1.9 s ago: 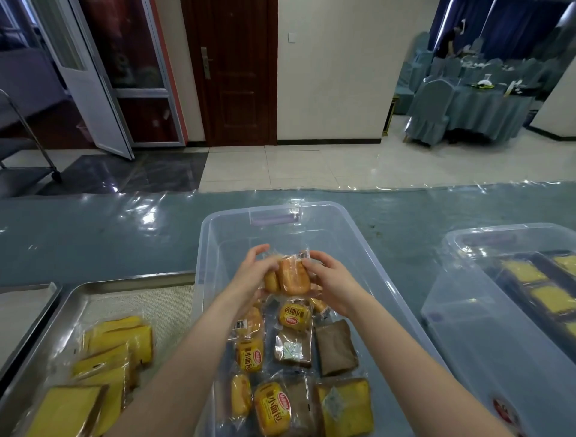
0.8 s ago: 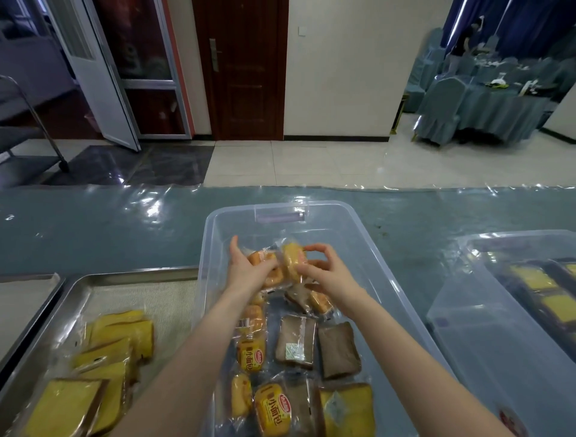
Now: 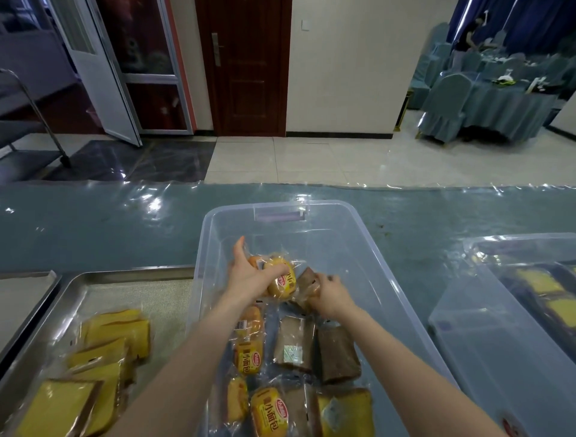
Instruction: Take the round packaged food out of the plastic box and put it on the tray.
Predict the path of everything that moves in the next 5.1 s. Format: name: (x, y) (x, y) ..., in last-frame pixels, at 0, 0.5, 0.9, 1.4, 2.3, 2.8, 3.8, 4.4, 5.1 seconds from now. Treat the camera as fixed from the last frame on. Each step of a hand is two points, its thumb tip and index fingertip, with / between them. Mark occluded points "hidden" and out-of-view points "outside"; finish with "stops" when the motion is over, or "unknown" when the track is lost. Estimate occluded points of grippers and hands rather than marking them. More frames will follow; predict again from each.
bunch of wrapped round buns: (259, 265) (261, 261) (229, 265) outside outside outside outside hidden hidden
yellow-label wrapped bun: (282, 278) (285, 273) (261, 291) outside outside outside hidden hidden hidden
small wrapped round bun: (318, 277) (316, 262) (281, 254) outside outside outside hidden hidden hidden
left hand: (290, 266)/(244, 234) (295, 263)/(251, 227) (272, 296)/(236, 218) outside outside outside outside outside (201, 315)/(211, 308)
right hand: (312, 297)/(316, 274) (312, 260)/(327, 249) (277, 263)/(278, 239) outside outside outside outside unknown

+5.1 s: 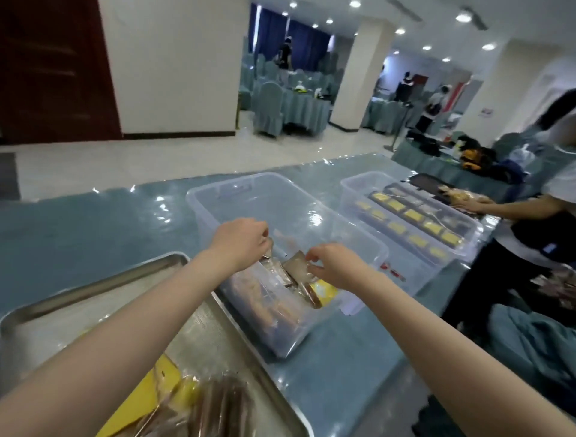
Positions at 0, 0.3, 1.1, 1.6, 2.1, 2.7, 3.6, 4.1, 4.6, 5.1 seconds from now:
yellow-label wrapped bun: hidden (290, 308) (257, 237) (233, 224) (234, 225) (237, 217) (230, 213) (232, 212) (233, 211) (263, 198)
small wrapped round bun: hidden hidden hidden (244, 237) (247, 231) (253, 225) (232, 221) (232, 220) (233, 218) (263, 208)
yellow-label wrapped bun: hidden hidden (214, 274) (214, 274) (214, 274) (214, 274) (214, 268) (221, 274) (228, 276) (265, 205)
left hand: (267, 233)/(263, 233) (277, 234)/(274, 233) (264, 244)/(251, 234) (235, 226)/(228, 221) (232, 224)/(226, 218) (234, 215)/(227, 209) (236, 225)/(227, 201) (237, 224)/(226, 200) (239, 223)/(228, 198) (269, 204)/(243, 182)
right hand: (310, 265)/(306, 260) (289, 282)/(280, 273) (265, 244)/(256, 233) (251, 233)/(241, 228) (254, 234)/(242, 220) (258, 226)/(256, 212) (225, 261)/(222, 254) (229, 260)/(230, 256) (236, 265)/(224, 257) (272, 202)/(270, 184)

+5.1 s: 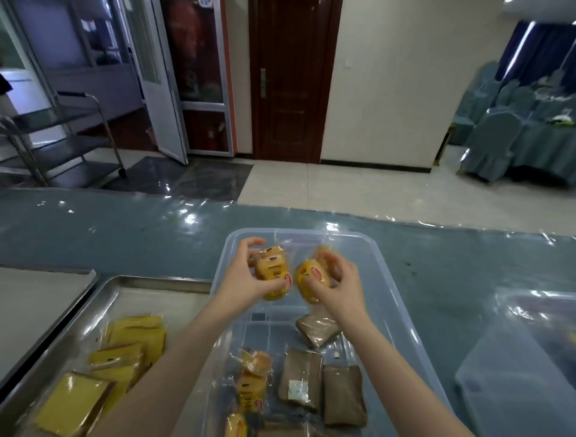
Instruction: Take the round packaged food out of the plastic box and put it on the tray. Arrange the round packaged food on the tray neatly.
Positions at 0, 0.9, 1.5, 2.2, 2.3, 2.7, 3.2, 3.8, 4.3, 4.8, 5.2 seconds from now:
yellow-label wrapped bun: (273, 272) outside outside outside outside outside hidden hidden hidden hidden hidden
small wrapped round bun: (277, 285) outside outside outside outside hidden hidden hidden hidden hidden hidden
yellow-label wrapped bun: (311, 278) outside outside outside outside outside outside hidden hidden hidden hidden
bunch of wrapped round buns: (253, 380) (253, 380) (253, 380) (253, 380) (253, 380) (253, 380) (253, 380) (253, 380) (253, 380) (253, 380) (256, 367)
left hand: (289, 282)/(267, 240) outside outside outside outside outside outside outside/(66, 410) (261, 350)/(262, 340) (263, 320)/(266, 311) (267, 348)/(268, 323)
right hand: (304, 280)/(316, 253) outside outside outside outside outside outside outside (293, 406)/(301, 385) (250, 378)/(261, 355) (273, 337)/(282, 319)

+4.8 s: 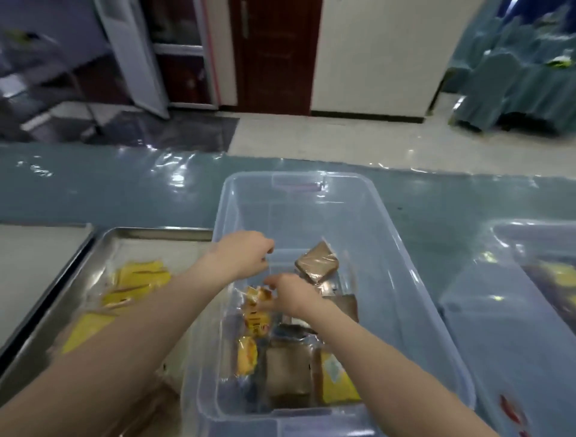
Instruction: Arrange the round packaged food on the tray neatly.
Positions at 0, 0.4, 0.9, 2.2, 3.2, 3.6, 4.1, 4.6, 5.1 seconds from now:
bunch of wrapped round buns: (257, 312) (266, 299) (265, 277) (272, 240) (291, 216) (283, 223) (278, 218) (278, 216) (281, 232)
small wrapped round bun: (247, 355) (247, 355) (247, 355) (247, 355) (247, 355) (247, 355) (247, 357) (305, 274) (314, 238)
left hand: (267, 256)/(268, 249) (271, 280)/(271, 260) (266, 252)/(265, 237) (265, 249)/(271, 218) (308, 239)/(287, 183) (290, 244)/(288, 199) (286, 238)/(279, 196) (291, 230)/(278, 188) (293, 264)/(293, 201)
right hand: (257, 306)/(265, 289) (277, 271)/(284, 256) (265, 314)/(266, 298) (266, 296)/(274, 284) (303, 237)/(313, 212) (305, 250)/(301, 229) (239, 363)/(237, 333) (306, 268)/(305, 259) (296, 268)/(307, 206)

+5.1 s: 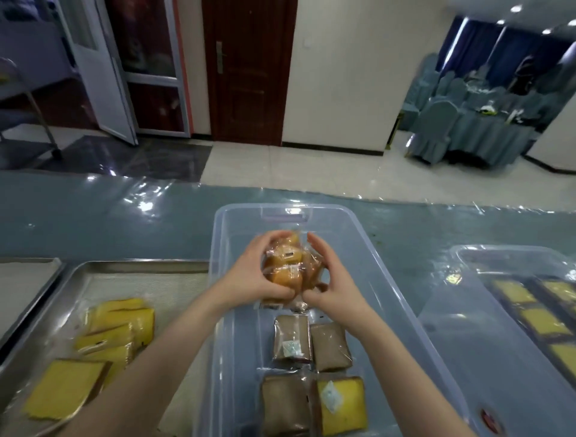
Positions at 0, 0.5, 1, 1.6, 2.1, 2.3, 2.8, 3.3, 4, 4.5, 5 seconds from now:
bunch of wrapped round buns: (286, 264) outside hidden outside outside outside outside hidden hidden hidden hidden
small wrapped round bun: (311, 268) outside hidden outside outside hidden hidden hidden hidden hidden hidden
left hand: (293, 294)/(291, 234) outside unknown
right hand: (298, 297)/(305, 238) outside unknown

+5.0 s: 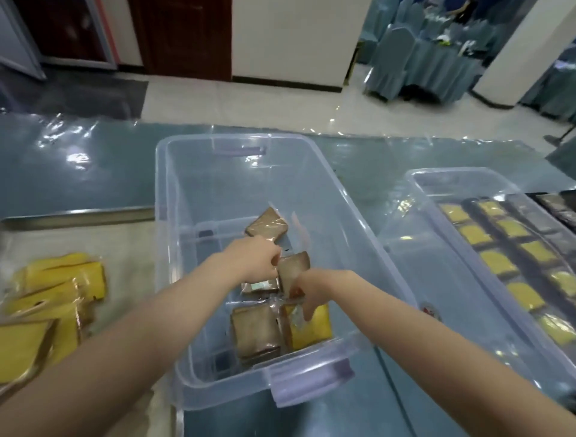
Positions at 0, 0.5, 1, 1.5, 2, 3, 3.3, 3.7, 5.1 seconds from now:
wrapped yellow square cake slice: (309, 325) (275, 301) (275, 318) (270, 320) (268, 245) (232, 221) (233, 220) (243, 210) (37, 357)
wrapped brown square bread slice: (256, 330) (256, 330) (259, 339) (262, 294) (268, 233) (223, 210) (224, 209) (234, 197) outside
wrapped brown square bread slice: (293, 270) (293, 270) (293, 270) (293, 270) (293, 270) (262, 262) (249, 280) (277, 304) (63, 348)
wrapped brown bread slice with label: (260, 285) (260, 285) (260, 285) (260, 285) (260, 285) (260, 285) (237, 267) (269, 302) hidden
left hand: (275, 268)/(276, 265) (258, 291)/(254, 277) (260, 337)/(246, 287) (243, 328)/(256, 286) (249, 260)/(251, 229) (221, 230)/(206, 214) (223, 229)/(208, 212) (236, 221)/(222, 201) (33, 364)/outside
right hand: (307, 318)/(296, 295) (274, 290)/(270, 275) (270, 302)/(260, 294) (271, 313)/(256, 285) (271, 263)/(270, 221) (257, 254)/(252, 238) (242, 275)/(239, 243) (272, 294)/(262, 266) (110, 330)/(88, 269)

